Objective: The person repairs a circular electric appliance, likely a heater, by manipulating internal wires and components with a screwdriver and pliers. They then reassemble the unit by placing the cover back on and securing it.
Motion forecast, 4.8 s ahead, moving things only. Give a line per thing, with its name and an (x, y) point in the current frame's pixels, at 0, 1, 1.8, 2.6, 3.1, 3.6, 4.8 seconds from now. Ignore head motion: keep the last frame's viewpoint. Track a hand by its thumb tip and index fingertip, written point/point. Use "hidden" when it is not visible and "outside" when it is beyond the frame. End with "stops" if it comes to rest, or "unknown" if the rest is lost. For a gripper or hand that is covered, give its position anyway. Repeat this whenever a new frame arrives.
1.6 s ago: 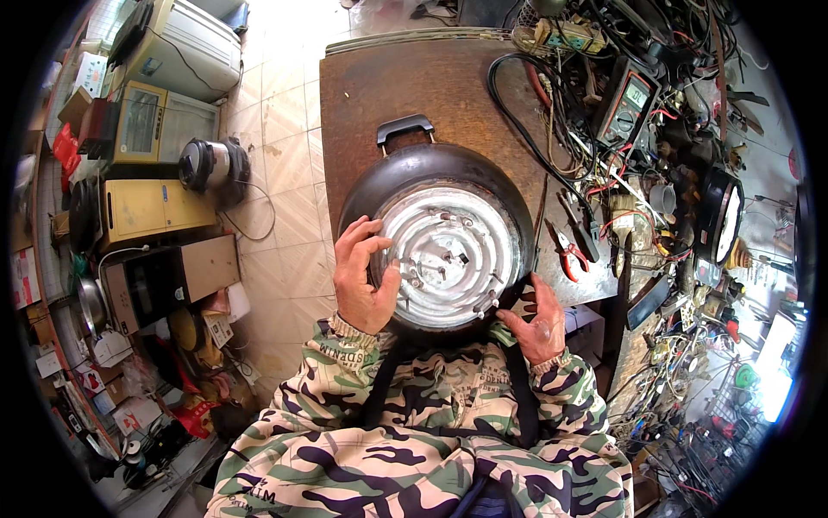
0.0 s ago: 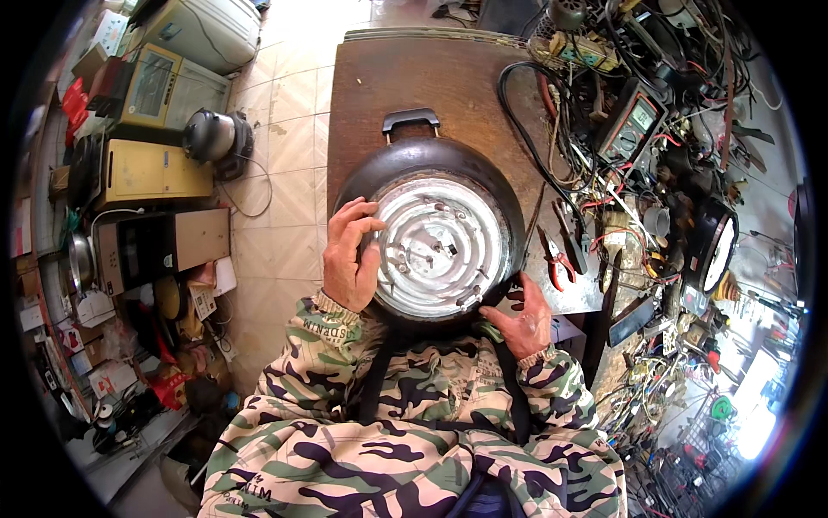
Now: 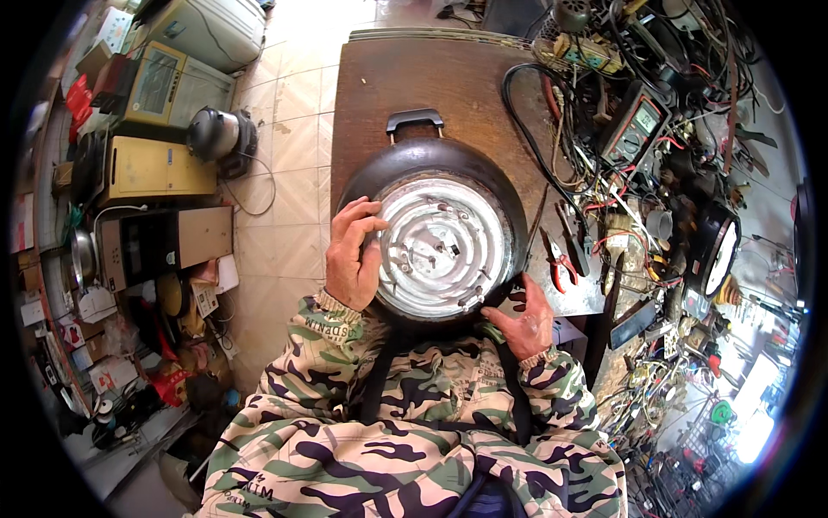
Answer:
small crumpled white wrapper: hidden hidden hidden hidden hidden (364, 267) (492, 316)
left hand: (373, 245)/(381, 226) (380, 235)/(375, 212) (384, 235)/(382, 217) (376, 235)/(369, 230) (376, 242)/(376, 228) (339, 258)/(333, 244) (449, 290)/(456, 266)
right hand: (485, 310)/(522, 273) (489, 309)/(521, 274) (490, 306)/(523, 272) (487, 309)/(521, 273) (488, 309)/(521, 272) (494, 309)/(521, 276) (485, 293)/(466, 300)

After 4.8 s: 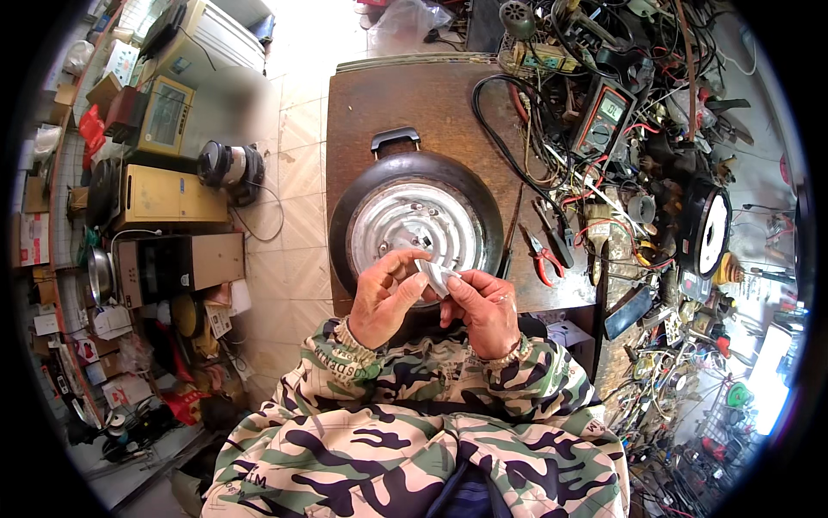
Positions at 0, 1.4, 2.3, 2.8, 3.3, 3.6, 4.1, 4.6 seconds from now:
red-handled needle-nose pliers: (541, 254) (541, 254) (541, 254) (537, 258) (545, 266) (529, 256) (486, 261) (467, 239)
small crumpled white wrapper: (435, 277) (542, 190) (517, 134) stops
left hand: (419, 274)/(427, 255) (356, 287)/(356, 277) (371, 285)/(369, 277) (383, 238)/(386, 225) (378, 229)/(381, 221) (372, 227)/(379, 221) (373, 236)/(382, 225) (378, 238)/(383, 228)
right hand: (453, 277)/(439, 286) (551, 199)/(546, 206) (536, 246)/(541, 243) (536, 267)/(545, 250) (543, 263)/(547, 256) (536, 265)/(523, 250) (495, 279)/(495, 256) (487, 255)/(494, 252)

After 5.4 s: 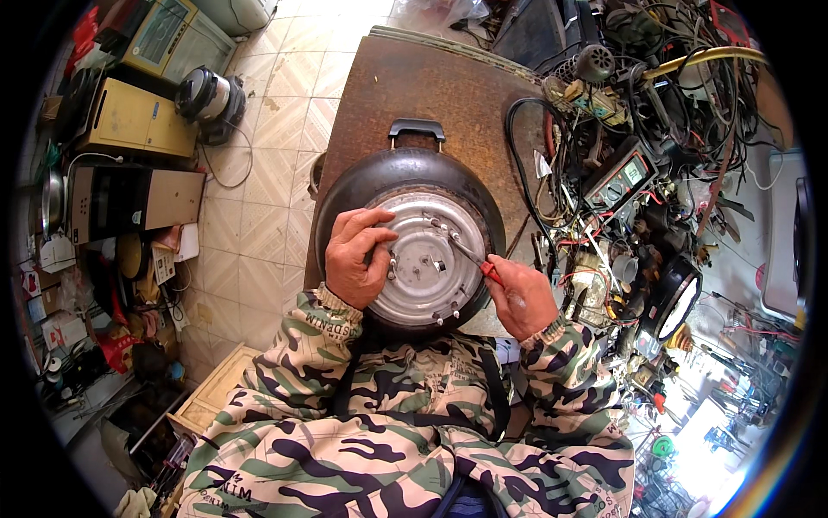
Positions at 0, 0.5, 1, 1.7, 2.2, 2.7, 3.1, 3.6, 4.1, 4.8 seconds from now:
red-handled needle-nose pliers: (484, 265) (480, 265) (480, 265) (477, 265) (477, 265) (479, 265) (478, 265) (498, 279) (491, 237) (483, 229)
right hand: (492, 279)/(493, 267) (491, 280)/(492, 266) (489, 281)/(488, 257) (486, 285)/(488, 260) (481, 285)/(484, 256) (485, 280)/(487, 254) (485, 283)/(487, 255) (505, 295)/(506, 267) (509, 249)/(498, 223) (492, 238)/(488, 221)

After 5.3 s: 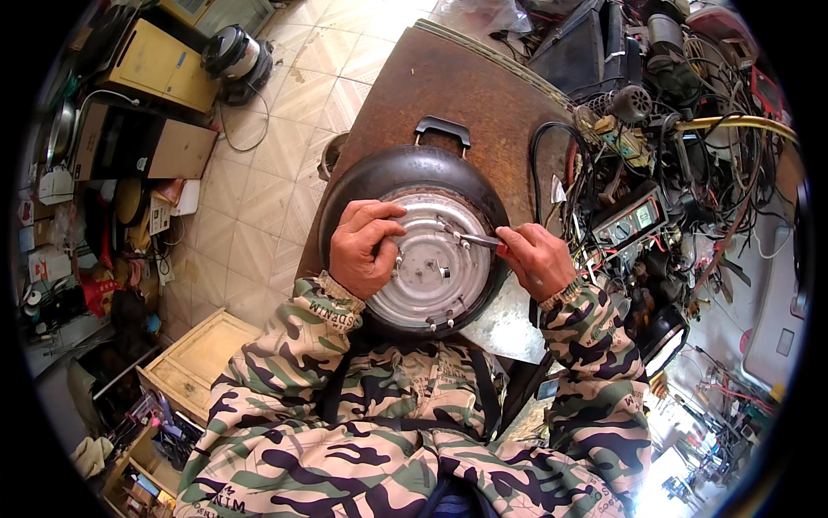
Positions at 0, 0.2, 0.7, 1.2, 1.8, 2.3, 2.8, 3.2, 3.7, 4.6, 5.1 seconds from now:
red-handled needle-nose pliers: (497, 245) (507, 250) (484, 318) (497, 319) (504, 291) (512, 292) stops
long thin black-handled screwdriver: (522, 259) (522, 259) (522, 259) (522, 259) (522, 259) (530, 307) (542, 345) (533, 332) (535, 321) (540, 317) (548, 320)
left hand: (384, 235)/(398, 230) (386, 235)/(399, 229) (386, 233)/(399, 229) (380, 233)/(395, 230) (357, 228)/(375, 220) (366, 223)/(381, 221) (365, 226)/(380, 223) (361, 228)/(375, 222) stops
right hand: (502, 251)/(501, 230) (514, 262)/(516, 239) (477, 328)/(484, 316) (492, 320)/(493, 317) (488, 293)/(514, 291) (485, 292)/(493, 298) (462, 359)/(478, 340) (458, 354)/(472, 335) (464, 345)/(476, 328) (471, 343)/(480, 322) (478, 345)/(484, 325)

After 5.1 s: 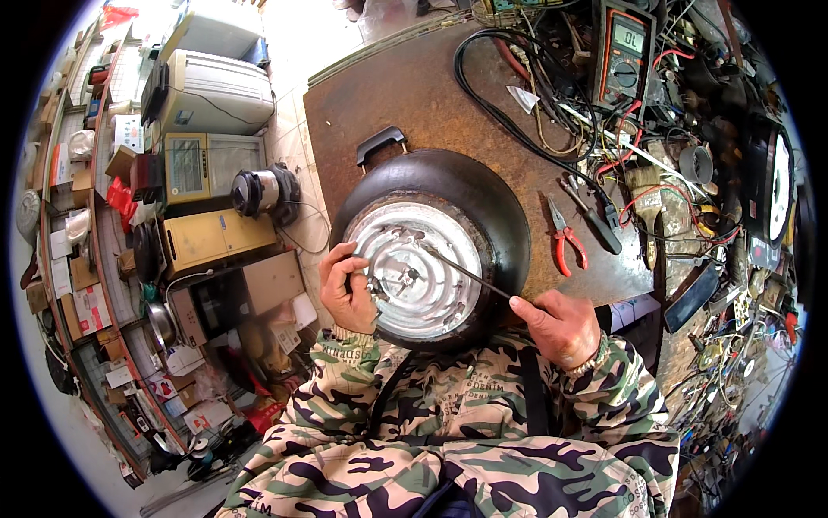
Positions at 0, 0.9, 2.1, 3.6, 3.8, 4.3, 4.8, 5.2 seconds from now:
long thin black-handled screwdriver: (481, 281) (487, 304) (468, 290) (481, 279) (472, 280) (461, 336) (459, 353) (476, 337)
left hand: (357, 272)/(363, 263) (359, 269)/(367, 261) (372, 266)/(375, 259) (359, 266)/(357, 256) (354, 265)/(354, 255) (356, 263)/(365, 255) (361, 259)/(371, 253) (398, 282)/(393, 262)
right hand: (534, 320)/(512, 299) (524, 349)/(517, 323) (518, 334)/(516, 309) (538, 312)/(534, 287) (524, 306)/(520, 283) (507, 369)/(508, 350) (491, 390)/(500, 370) (498, 382)/(511, 365)

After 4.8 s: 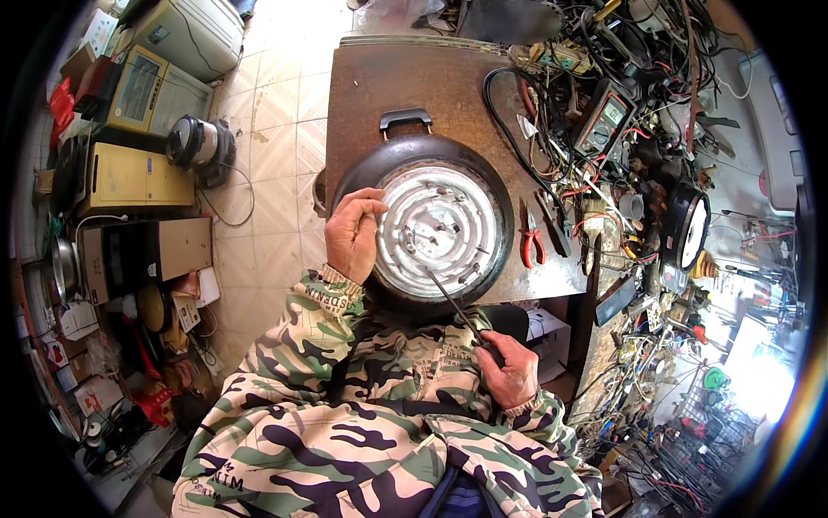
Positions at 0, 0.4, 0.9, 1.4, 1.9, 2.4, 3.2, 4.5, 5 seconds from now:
long thin black-handled screwdriver: (459, 311) (476, 297) (508, 284) (515, 269) (525, 255) (521, 252) (531, 232) (490, 213) (490, 213)
left hand: (367, 212)/(380, 208) (420, 234)/(419, 215) (443, 246)/(434, 220) (434, 238)/(427, 216) (427, 235)/(420, 215) (426, 227)/(419, 208) (362, 248)/(344, 230) (337, 270)/(329, 238) (332, 273)/(326, 241)
right hand: (479, 351)/(486, 333) (484, 344)/(494, 329) (507, 327)/(515, 313) (516, 310)/(521, 297) (532, 296)/(536, 281) (535, 288)/(538, 273) (537, 252)/(537, 243) (517, 235)/(522, 227) (580, 222)/(585, 224)

